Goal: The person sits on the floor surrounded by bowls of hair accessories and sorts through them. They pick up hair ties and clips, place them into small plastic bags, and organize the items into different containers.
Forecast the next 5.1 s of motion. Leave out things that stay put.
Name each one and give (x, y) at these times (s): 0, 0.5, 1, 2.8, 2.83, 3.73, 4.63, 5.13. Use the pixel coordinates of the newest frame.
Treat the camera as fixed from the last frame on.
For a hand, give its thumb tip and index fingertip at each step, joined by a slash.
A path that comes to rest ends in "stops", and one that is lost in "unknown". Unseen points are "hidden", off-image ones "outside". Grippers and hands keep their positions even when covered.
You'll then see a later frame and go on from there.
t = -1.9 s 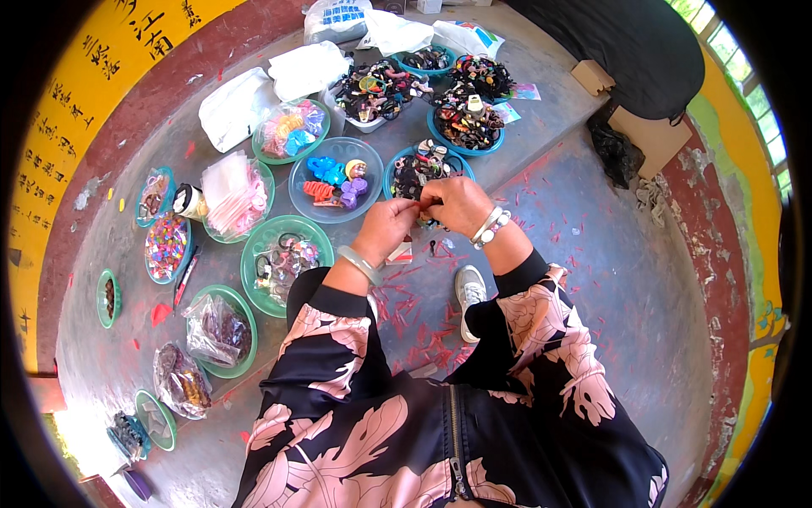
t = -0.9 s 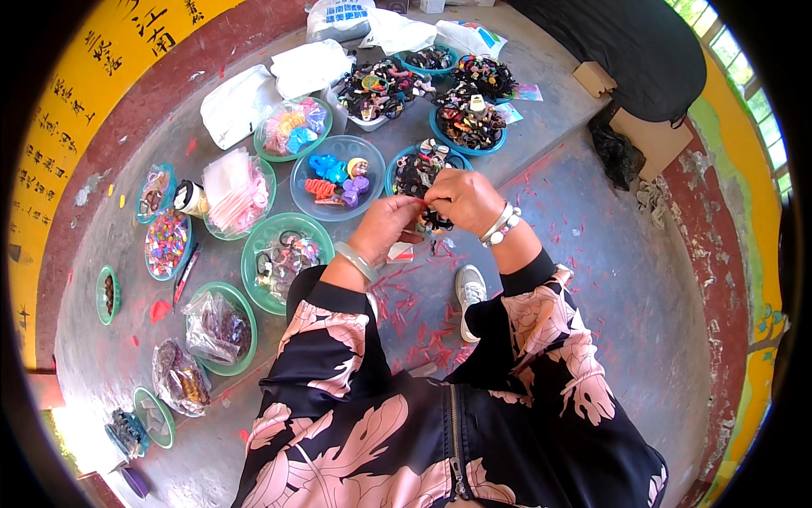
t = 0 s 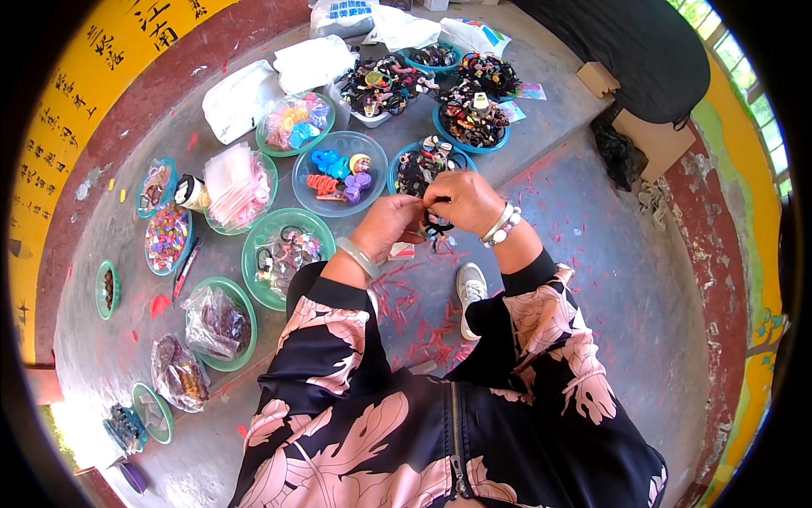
small clear plastic bag: (420, 215) (423, 212) (412, 205) (416, 205) (414, 203) (416, 194) (416, 199) (413, 202)
bunch of dark hair ties: (435, 226) (432, 218) (433, 202) (423, 209) (421, 204) (414, 172) (409, 181) (405, 188)
left hand: (423, 205)/(431, 209) (420, 201)/(431, 197) (406, 191)/(412, 193) (411, 188)/(419, 189) (407, 186)/(416, 188) (406, 182)/(413, 174) (418, 197)/(417, 187) (419, 199)/(419, 190)
right hand: (436, 207)/(434, 202) (434, 203)/(426, 192) (433, 212)/(431, 198) (423, 197)/(424, 191) (426, 193)/(426, 188) (422, 191)/(424, 187) (434, 182)/(431, 183) (428, 185)/(427, 185)

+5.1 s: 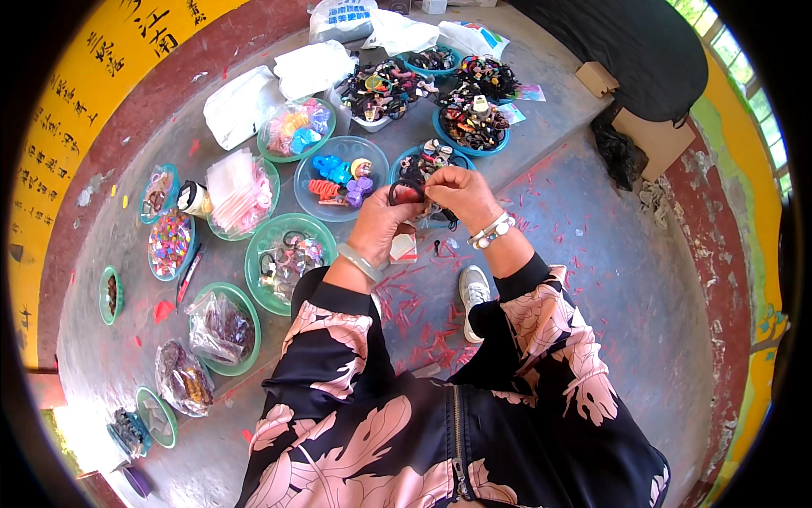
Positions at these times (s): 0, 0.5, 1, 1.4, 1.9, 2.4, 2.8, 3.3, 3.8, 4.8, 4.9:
small clear plastic bag: (415, 206) (418, 206) (421, 205) (421, 203) (424, 206) (423, 207) (423, 206) (423, 206) (422, 212) (428, 226) (428, 228)
bunch of dark hair ties: (406, 192) (416, 188) (417, 188) (415, 183) (432, 199) (434, 197) (431, 202) (428, 204) (425, 214) (428, 229) (428, 230)
left hand: (420, 203)/(420, 194) (414, 196)/(414, 199) (418, 201)/(408, 201) (421, 202)/(413, 197) (416, 200)/(421, 196) (410, 196)/(417, 192) (413, 198)/(419, 195) (410, 194)/(419, 199) (416, 198)/(420, 208) (427, 208)/(430, 213) (427, 208)/(429, 214)
right hand: (429, 189)/(428, 189) (437, 183)/(435, 184) (435, 191)/(433, 187) (429, 190)/(426, 186) (436, 188)/(432, 179) (439, 188)/(435, 178) (436, 190)/(431, 180) (440, 191)/(436, 183) (438, 206)/(432, 204) (436, 226)/(435, 224) (436, 226)/(437, 225)

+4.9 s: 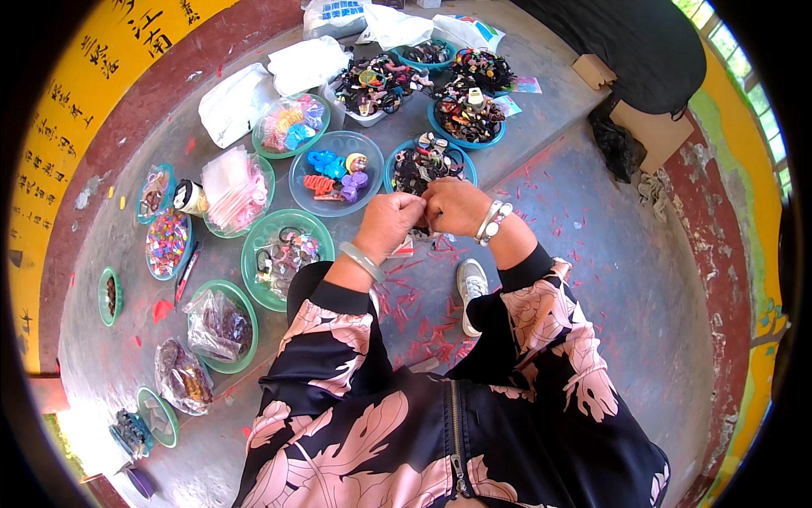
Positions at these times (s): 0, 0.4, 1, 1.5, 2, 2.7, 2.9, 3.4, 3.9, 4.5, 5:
small clear plastic bag: (422, 221) (422, 212) (430, 211) (424, 215) (416, 191) (415, 185) (426, 181) (427, 203) (436, 206) (416, 231) (411, 232)
bunch of dark hair ties: (422, 224) (422, 220) (433, 218) (422, 221) (416, 195) (416, 192) (424, 190) (423, 212) (435, 212) (415, 237) (412, 240)
left hand: (421, 201)/(423, 207) (412, 192)/(421, 196) (428, 204)/(434, 194) (421, 203)/(427, 207) (404, 183)/(416, 185) (397, 178)/(413, 179) (390, 191)/(406, 192) (437, 229)/(435, 220) (432, 234)/(430, 219) (394, 220)/(402, 211) (388, 220)/(399, 210)
right hand: (431, 219)/(432, 218) (434, 204)/(432, 203) (439, 208)/(441, 208) (438, 208)/(446, 207) (434, 183)/(437, 161) (430, 176)/(426, 174) (447, 170)/(441, 169) (448, 190)/(441, 188) (456, 189)/(450, 189) (423, 213)/(417, 210) (424, 211)/(420, 208)

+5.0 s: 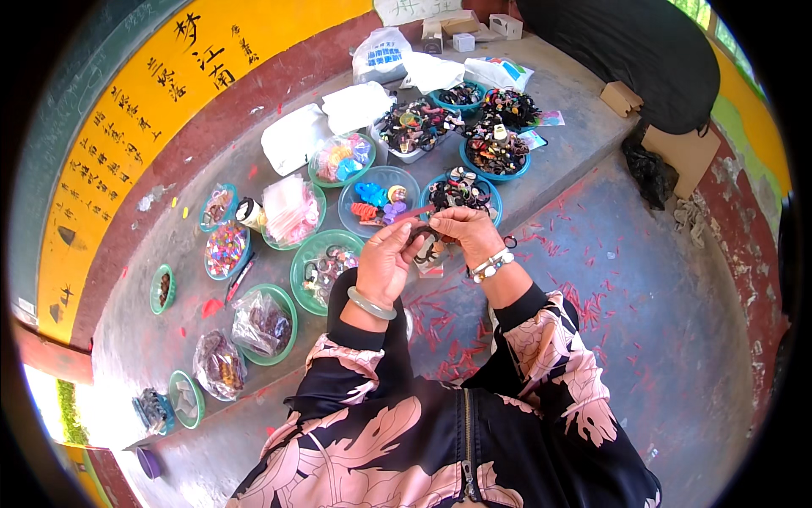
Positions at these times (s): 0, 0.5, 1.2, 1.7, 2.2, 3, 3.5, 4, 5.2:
left hand: (405, 227)/(415, 220) (399, 227)/(410, 221) (399, 229)/(411, 223) (420, 245)/(424, 235) (422, 252)/(427, 243) (422, 256)/(429, 250) (422, 259)/(430, 254) (422, 259)/(430, 254) (423, 253)/(427, 241)
right hand: (435, 221)/(433, 220) (436, 221)/(432, 220) (440, 213)/(440, 210) (427, 245)/(427, 241) (428, 250)/(428, 250) (428, 252)/(429, 252) (429, 254)/(429, 254) (428, 255)/(428, 254) (427, 243)/(428, 242)

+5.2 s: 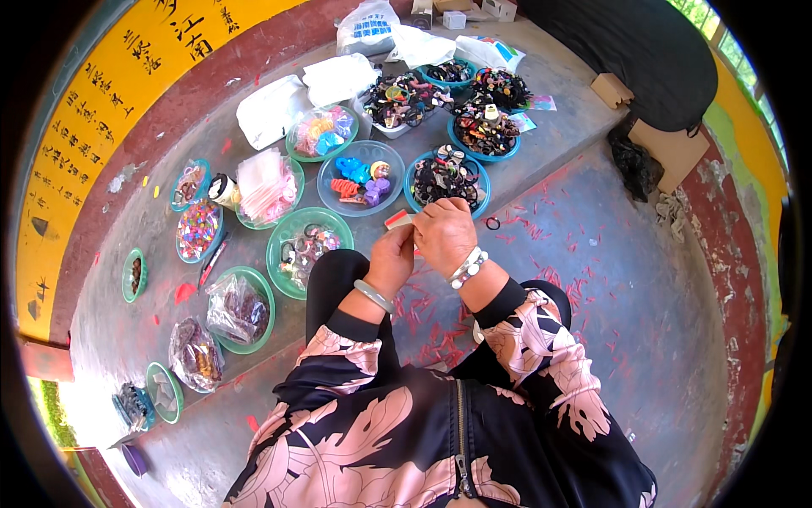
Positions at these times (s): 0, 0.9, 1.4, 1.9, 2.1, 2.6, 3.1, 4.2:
bunch of dark hair ties: hidden (420, 235) (418, 241) (413, 241) (414, 243) (414, 247) (421, 249) (428, 250)
right hand: (420, 226)/(421, 225) (428, 217)/(426, 217) (497, 204)/(495, 201) (597, 326)/(599, 330) (600, 354)/(597, 359) (611, 367)/(608, 366) (618, 353)/(608, 351) (446, 240)/(445, 221)

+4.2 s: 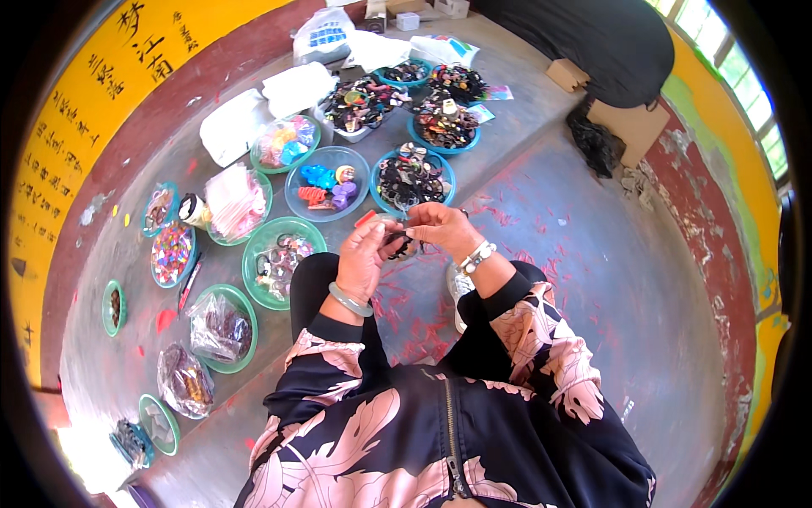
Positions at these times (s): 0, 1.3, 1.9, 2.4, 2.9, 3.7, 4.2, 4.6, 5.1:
left hand: (378, 225)/(390, 223) (383, 231)/(394, 226) (383, 230)/(394, 225) (381, 227)/(389, 226) (393, 234)/(400, 232) (379, 228)/(388, 228) (380, 227)/(392, 229) (379, 225)/(391, 226) (400, 233)/(404, 236)
right hand: (415, 231)/(413, 214) (416, 233)/(405, 229) (420, 233)/(407, 234) (424, 223)/(415, 209) (408, 235)/(412, 233) (423, 209)/(428, 217) (412, 229)/(413, 231) (413, 230)/(413, 230) (420, 232)/(421, 232)

